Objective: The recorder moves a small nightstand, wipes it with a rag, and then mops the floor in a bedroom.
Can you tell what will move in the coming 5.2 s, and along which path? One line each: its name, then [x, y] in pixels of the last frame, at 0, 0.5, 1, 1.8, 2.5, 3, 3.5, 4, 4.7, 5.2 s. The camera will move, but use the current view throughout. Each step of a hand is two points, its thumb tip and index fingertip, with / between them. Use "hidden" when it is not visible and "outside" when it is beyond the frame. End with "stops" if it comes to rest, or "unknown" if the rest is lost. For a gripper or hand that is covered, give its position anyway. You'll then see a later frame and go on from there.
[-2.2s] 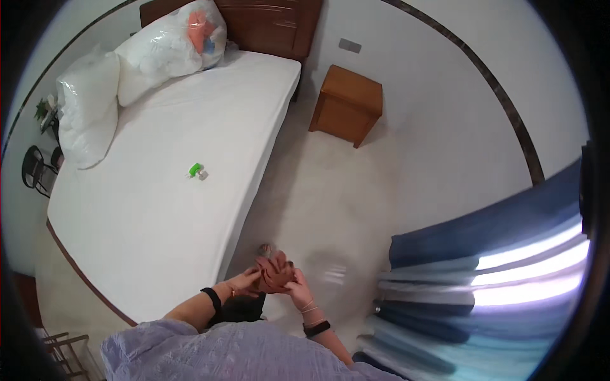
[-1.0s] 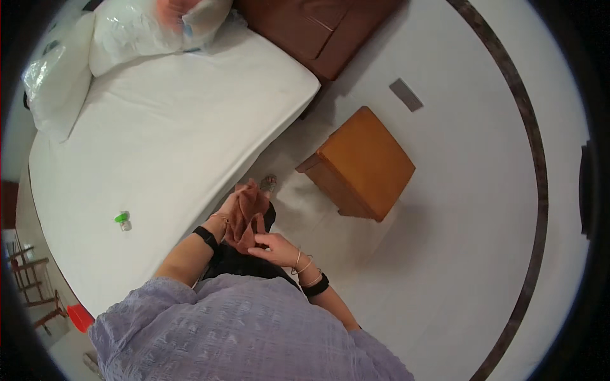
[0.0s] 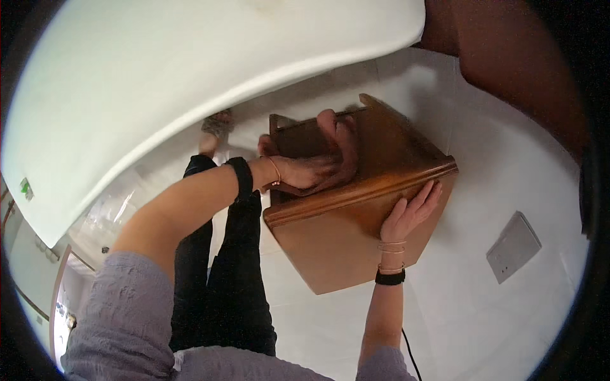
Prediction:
reddish-brown rag: [338, 152] [405, 133] [381, 110] [295, 115] [377, 100] [348, 97] [294, 114] [280, 101] [279, 136] [267, 154]
left hand: [326, 185]/[340, 174] [392, 164]/[409, 159] [372, 128]/[382, 124] [279, 143]/[281, 135] [378, 100]/[382, 100] [321, 112]/[320, 108] [283, 139]/[286, 132] [273, 113]/[279, 108] [273, 156]/[274, 150] [256, 147]/[265, 158]
right hand: [405, 198]/[433, 181] [405, 207]/[435, 188] [405, 215]/[438, 196] [409, 210]/[437, 192] [393, 207]/[426, 187] [380, 205]/[416, 185] [379, 192]/[409, 174] [383, 190]/[414, 172] [382, 192]/[411, 177] [382, 184]/[412, 172]

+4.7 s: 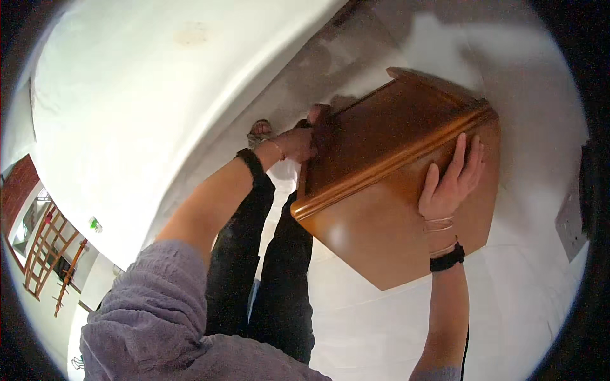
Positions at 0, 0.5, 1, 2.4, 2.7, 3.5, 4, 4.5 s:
reddish-brown rag: [317, 129] [289, 148] [319, 215] [400, 263] [382, 265] [398, 183] [349, 204] [446, 168]
small wooden nightstand: [400, 176] [400, 176] [400, 176] [355, 153] [360, 162] [393, 186] [393, 186] [410, 185]
left hand: [316, 150]/[317, 145] [274, 143]/[289, 153] [297, 244]/[318, 244] [302, 99]/[275, 79] [401, 155]/[408, 116] [496, 209]/[497, 186] [490, 215]/[492, 195] [481, 213]/[487, 194]
right hand: [434, 163]/[465, 136] [434, 153]/[464, 129] [314, 264]/[364, 230] [404, 256]/[412, 252] [381, 267]/[390, 257] [417, 164]/[422, 157] [356, 199]/[357, 191] [453, 171]/[450, 159]

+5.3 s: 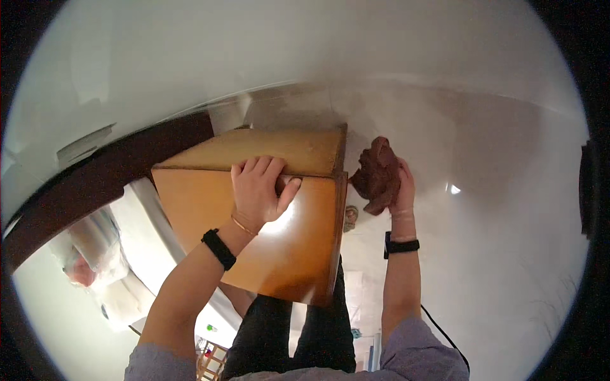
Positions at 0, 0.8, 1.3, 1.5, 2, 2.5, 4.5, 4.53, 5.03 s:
reddish-brown rag: [377, 174] [344, 283] [278, 293] [272, 269] [283, 259] [266, 254] [259, 285] stops
small wooden nightstand: [262, 211] [276, 223] [271, 224] stops
wooden drawer: hidden hidden hidden hidden [291, 244] [279, 244] [291, 274] stops
left hand: [296, 182]/[283, 168] [311, 157]/[296, 146] [295, 236]/[292, 214] [283, 254]/[284, 240] stops
right hand: [396, 168]/[392, 157] [338, 287]/[349, 277] [273, 284]/[283, 273] [259, 271]/[273, 257] [262, 249]/[283, 238] [272, 251]/[278, 237] [269, 288]/[279, 278] [276, 287]/[288, 278] [265, 289]/[278, 276]

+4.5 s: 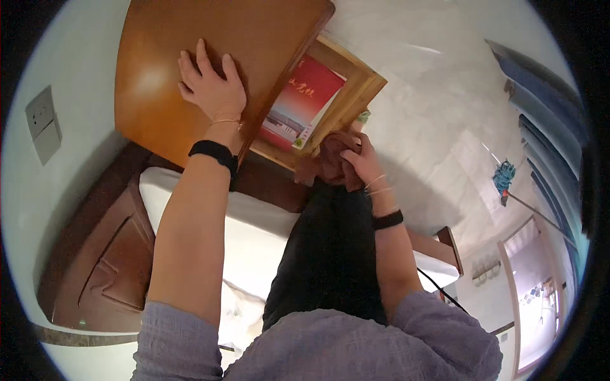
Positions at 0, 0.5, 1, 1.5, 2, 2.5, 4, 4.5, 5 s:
reddish-brown rag: [332, 160] [313, 153] [288, 118] [288, 122] [281, 136] [324, 150] [316, 137] [296, 73] [366, 51]
red book: [301, 101] [301, 101] [309, 79] [299, 76] [292, 86] [285, 97] hidden hidden hidden
right hand: [342, 151]/[350, 133] [311, 151]/[322, 131] [295, 91]/[329, 93] [292, 97]/[306, 98] [274, 117]/[279, 107] [340, 160]/[342, 134] [302, 134]/[303, 116] [286, 71]/[289, 60] [373, 45]/[374, 28]

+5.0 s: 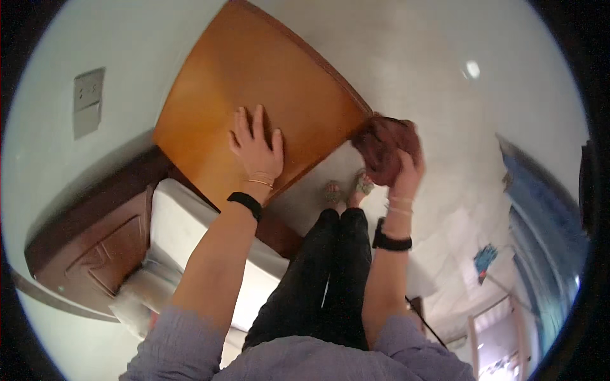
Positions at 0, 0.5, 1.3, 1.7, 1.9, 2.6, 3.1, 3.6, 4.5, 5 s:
reddish-brown rag: [384, 149] [296, 33] [333, 45] [281, 39] [278, 38] [267, 30] [363, 121] [378, 303] [417, 315] [448, 348]
small wooden nightstand: [257, 107] [257, 107] [258, 118] [225, 129] [220, 127] [204, 128] [218, 123] stops
left hand: [270, 130]/[251, 108] [287, 135]/[268, 110] [216, 160]/[217, 172] [197, 177]/[206, 183] [193, 175]/[202, 183] [191, 173]/[194, 179] [210, 167]/[186, 165] [250, 196]/[248, 184] [419, 244]/[427, 225] [442, 330]/[445, 327]
right hand: [391, 146]/[397, 129] [290, 85]/[283, 54] [313, 41]/[332, 37] [258, 48]/[287, 38] [253, 46]/[282, 37] [241, 40]/[263, 25] [361, 145]/[375, 127] [383, 293]/[388, 286] [428, 320]/[424, 310] [447, 371]/[452, 364]

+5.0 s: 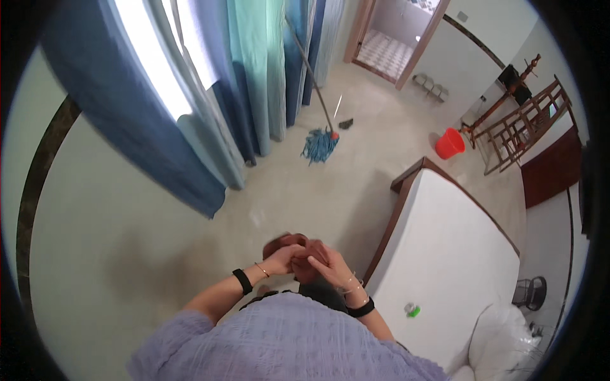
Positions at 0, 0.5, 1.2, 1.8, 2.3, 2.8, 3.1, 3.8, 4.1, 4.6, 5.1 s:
reddish-brown rag: [305, 255] [360, 171] [364, 132] [344, 88] [352, 98] [345, 104] [347, 104] [340, 112] [336, 111] [335, 110] [338, 113]
blue and teal curtain: [176, 90] [176, 90] [202, 55] [108, 135] [126, 105] [131, 102] [116, 122] [96, 206] [78, 263] [104, 168] [98, 185]
sheer white curtain: hidden hidden hidden [157, 91] [175, 74] [176, 102] [165, 105] [112, 142] [90, 188] [126, 123] [142, 127]
left hand: [298, 269]/[307, 252] [345, 200]/[342, 189] [241, 59]/[238, 61] [125, 138]/[125, 143] [185, 79]/[185, 64] [155, 90]/[149, 74] [140, 100]/[138, 86] [90, 164]/[76, 144] [82, 209]/[64, 208] [134, 125]/[102, 127] [128, 162]/[102, 152]
right hand: [309, 260]/[310, 245] [363, 166]/[362, 157] [371, 121]/[371, 118] [345, 80]/[342, 78] [349, 86]/[347, 85] [345, 89]/[343, 88] [344, 91]/[341, 89] [336, 100]/[333, 98] [333, 99]/[330, 97] [331, 98]/[328, 96] [337, 103]/[334, 101]

